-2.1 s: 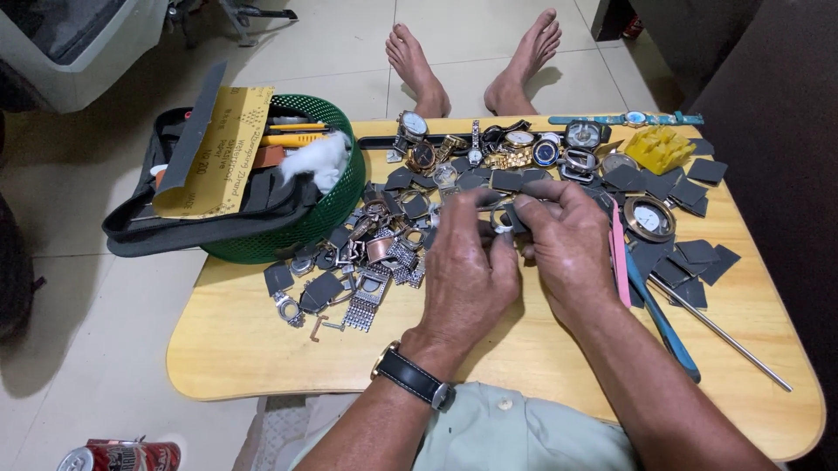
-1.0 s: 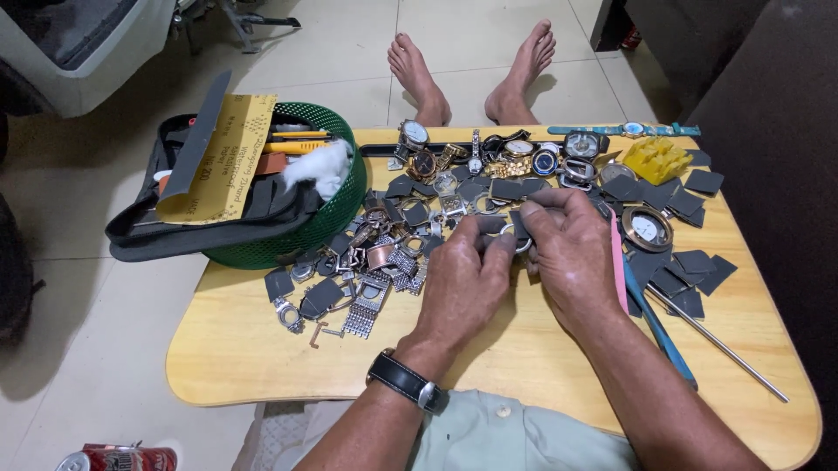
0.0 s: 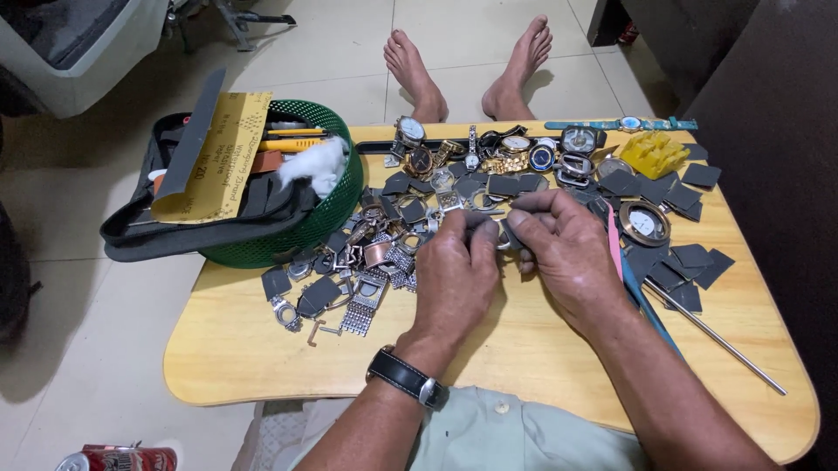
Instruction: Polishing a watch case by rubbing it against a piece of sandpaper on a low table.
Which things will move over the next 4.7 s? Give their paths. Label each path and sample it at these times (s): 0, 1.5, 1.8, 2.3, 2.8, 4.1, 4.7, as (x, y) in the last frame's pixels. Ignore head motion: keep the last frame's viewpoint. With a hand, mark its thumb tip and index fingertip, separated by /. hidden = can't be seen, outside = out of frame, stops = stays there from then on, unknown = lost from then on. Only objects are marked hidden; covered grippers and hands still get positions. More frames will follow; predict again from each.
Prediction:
silver watch case: (501, 237) (508, 237) (498, 236) (499, 234) (510, 238) (519, 240) (522, 241)
left hand: (483, 229)/(490, 226) (492, 240)/(483, 200) (482, 232)/(491, 214) (478, 229)/(490, 226) (489, 232)/(499, 237) (512, 236)/(519, 234) (514, 235)/(519, 232)
right hand: (511, 217)/(516, 204) (513, 216)/(514, 203) (512, 219)/(508, 207) (510, 218)/(514, 204) (529, 209)/(536, 195) (520, 208)/(530, 200) (523, 209)/(529, 204)

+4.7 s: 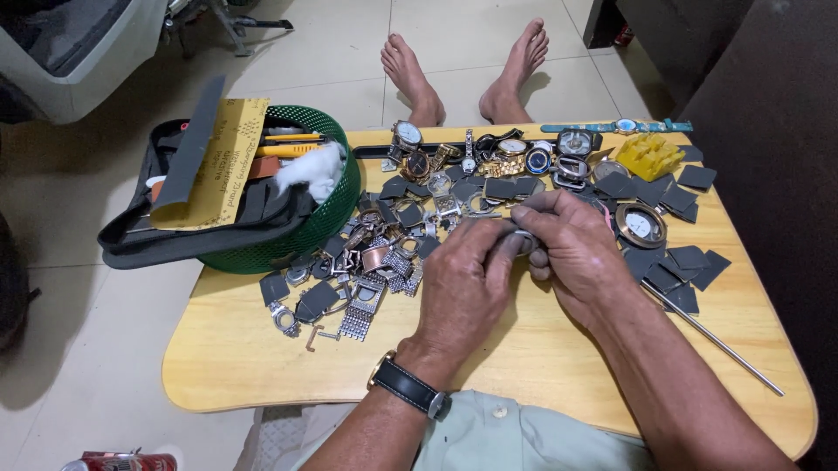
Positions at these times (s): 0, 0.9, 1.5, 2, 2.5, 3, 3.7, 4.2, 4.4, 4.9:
silver watch case: (520, 242) (506, 233) (507, 232) (516, 242) (507, 231) (517, 240) (505, 235) (505, 230) (509, 237) (502, 232)
left hand: (513, 236)/(517, 233) (497, 232)/(504, 228) (499, 232)/(505, 229) (513, 246)/(517, 240) (497, 235)/(499, 228) (512, 247)/(517, 243) (499, 246)/(484, 211) (492, 239)/(473, 196) (499, 239)/(485, 204) (488, 233)/(490, 221)

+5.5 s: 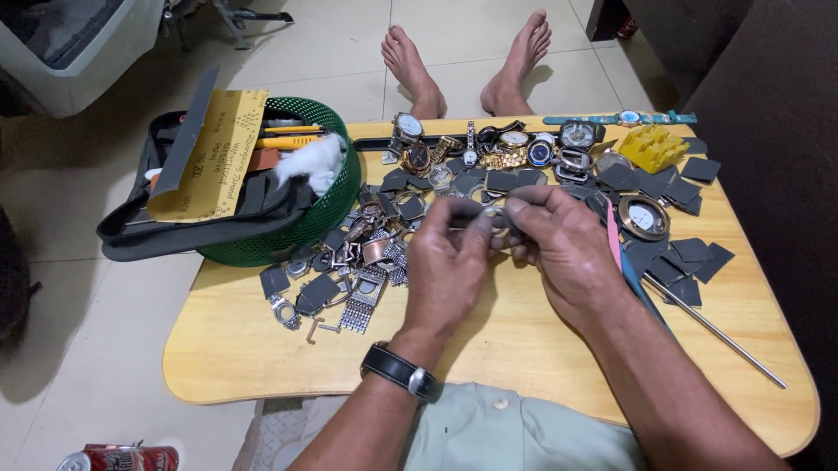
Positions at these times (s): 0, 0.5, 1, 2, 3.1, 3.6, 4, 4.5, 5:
small dark gray sandpaper piece: (509, 220) (497, 231) (518, 211) (506, 216) (495, 217) (507, 221) (511, 222) (493, 221) (492, 226)
left hand: (482, 223)/(482, 208) (466, 216)/(475, 215) (491, 221)/(506, 226) (480, 226)/(493, 222) (484, 236)/(495, 229) (481, 223)/(492, 223) (496, 231)/(499, 229) (492, 234)/(497, 237) (492, 234)/(495, 237)

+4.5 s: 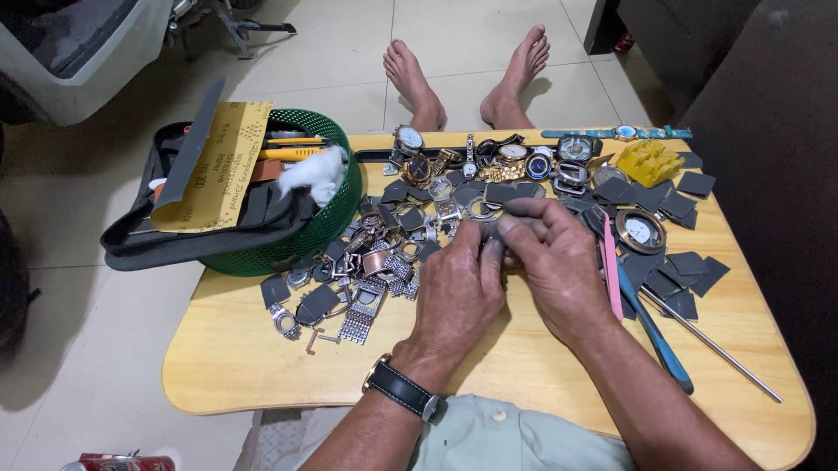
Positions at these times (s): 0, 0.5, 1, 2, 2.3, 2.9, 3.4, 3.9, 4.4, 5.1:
small dark gray sandpaper piece: (492, 230) (491, 235) (492, 235) (513, 241) (515, 239) (511, 241) (508, 239) (511, 237) (509, 237) (520, 229)
right hand: (499, 218)/(507, 200) (510, 218)/(523, 202) (511, 225)/(520, 207) (524, 225)/(538, 213) (529, 224)/(539, 214) (518, 227)/(536, 208) (517, 226)/(530, 204) (520, 220)/(529, 205) (516, 222)/(525, 205) (525, 207)/(533, 197)

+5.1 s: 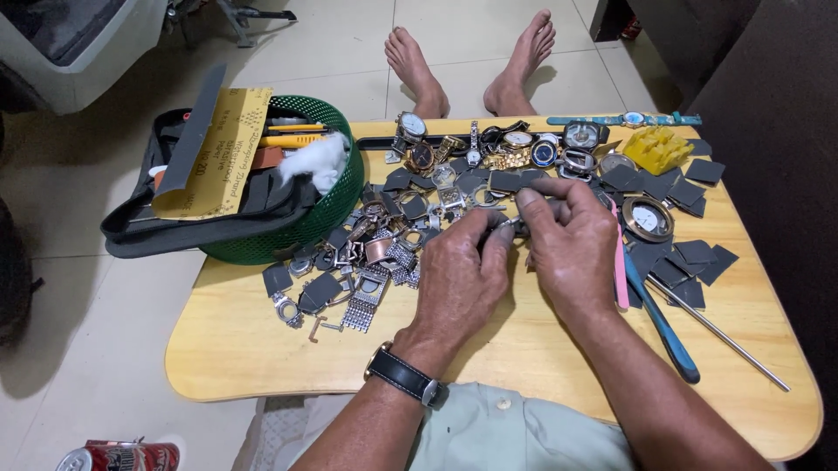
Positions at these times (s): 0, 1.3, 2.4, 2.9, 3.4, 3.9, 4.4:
left hand: (498, 233)/(508, 231) (499, 229)/(513, 233) (488, 221)/(494, 229) stops
right hand: (527, 195)/(535, 186) (520, 196)/(527, 192) (512, 207)/(521, 197) (512, 202)/(524, 191) (515, 198)/(523, 186) (510, 207)/(522, 194) (512, 204)/(515, 194)

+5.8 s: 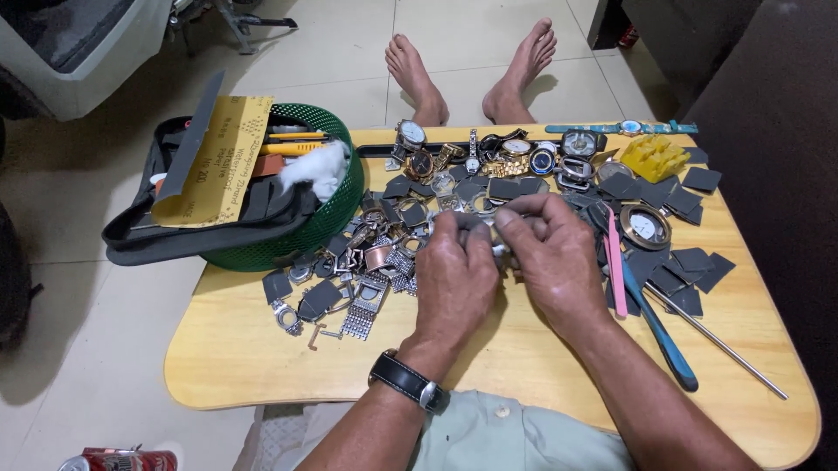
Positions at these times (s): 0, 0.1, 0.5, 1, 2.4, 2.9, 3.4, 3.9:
small dark gray sandpaper piece: (499, 234) (497, 238) (496, 247) (519, 218) (510, 224) (511, 227) (519, 221) (510, 224)
left hand: (476, 230)/(482, 222) (470, 227)/(470, 209) (470, 225)/(475, 218) (489, 235)/(501, 232) (489, 231)/(494, 235) (477, 225)/(489, 229) (481, 225)/(496, 229) (480, 229)/(497, 231)
right hand: (504, 218)/(510, 208) (501, 224)/(504, 214) (500, 221)/(505, 210) (524, 200)/(532, 192) (511, 212)/(520, 197) (514, 214)/(518, 195) (518, 209)/(513, 195) (518, 208)/(521, 197)

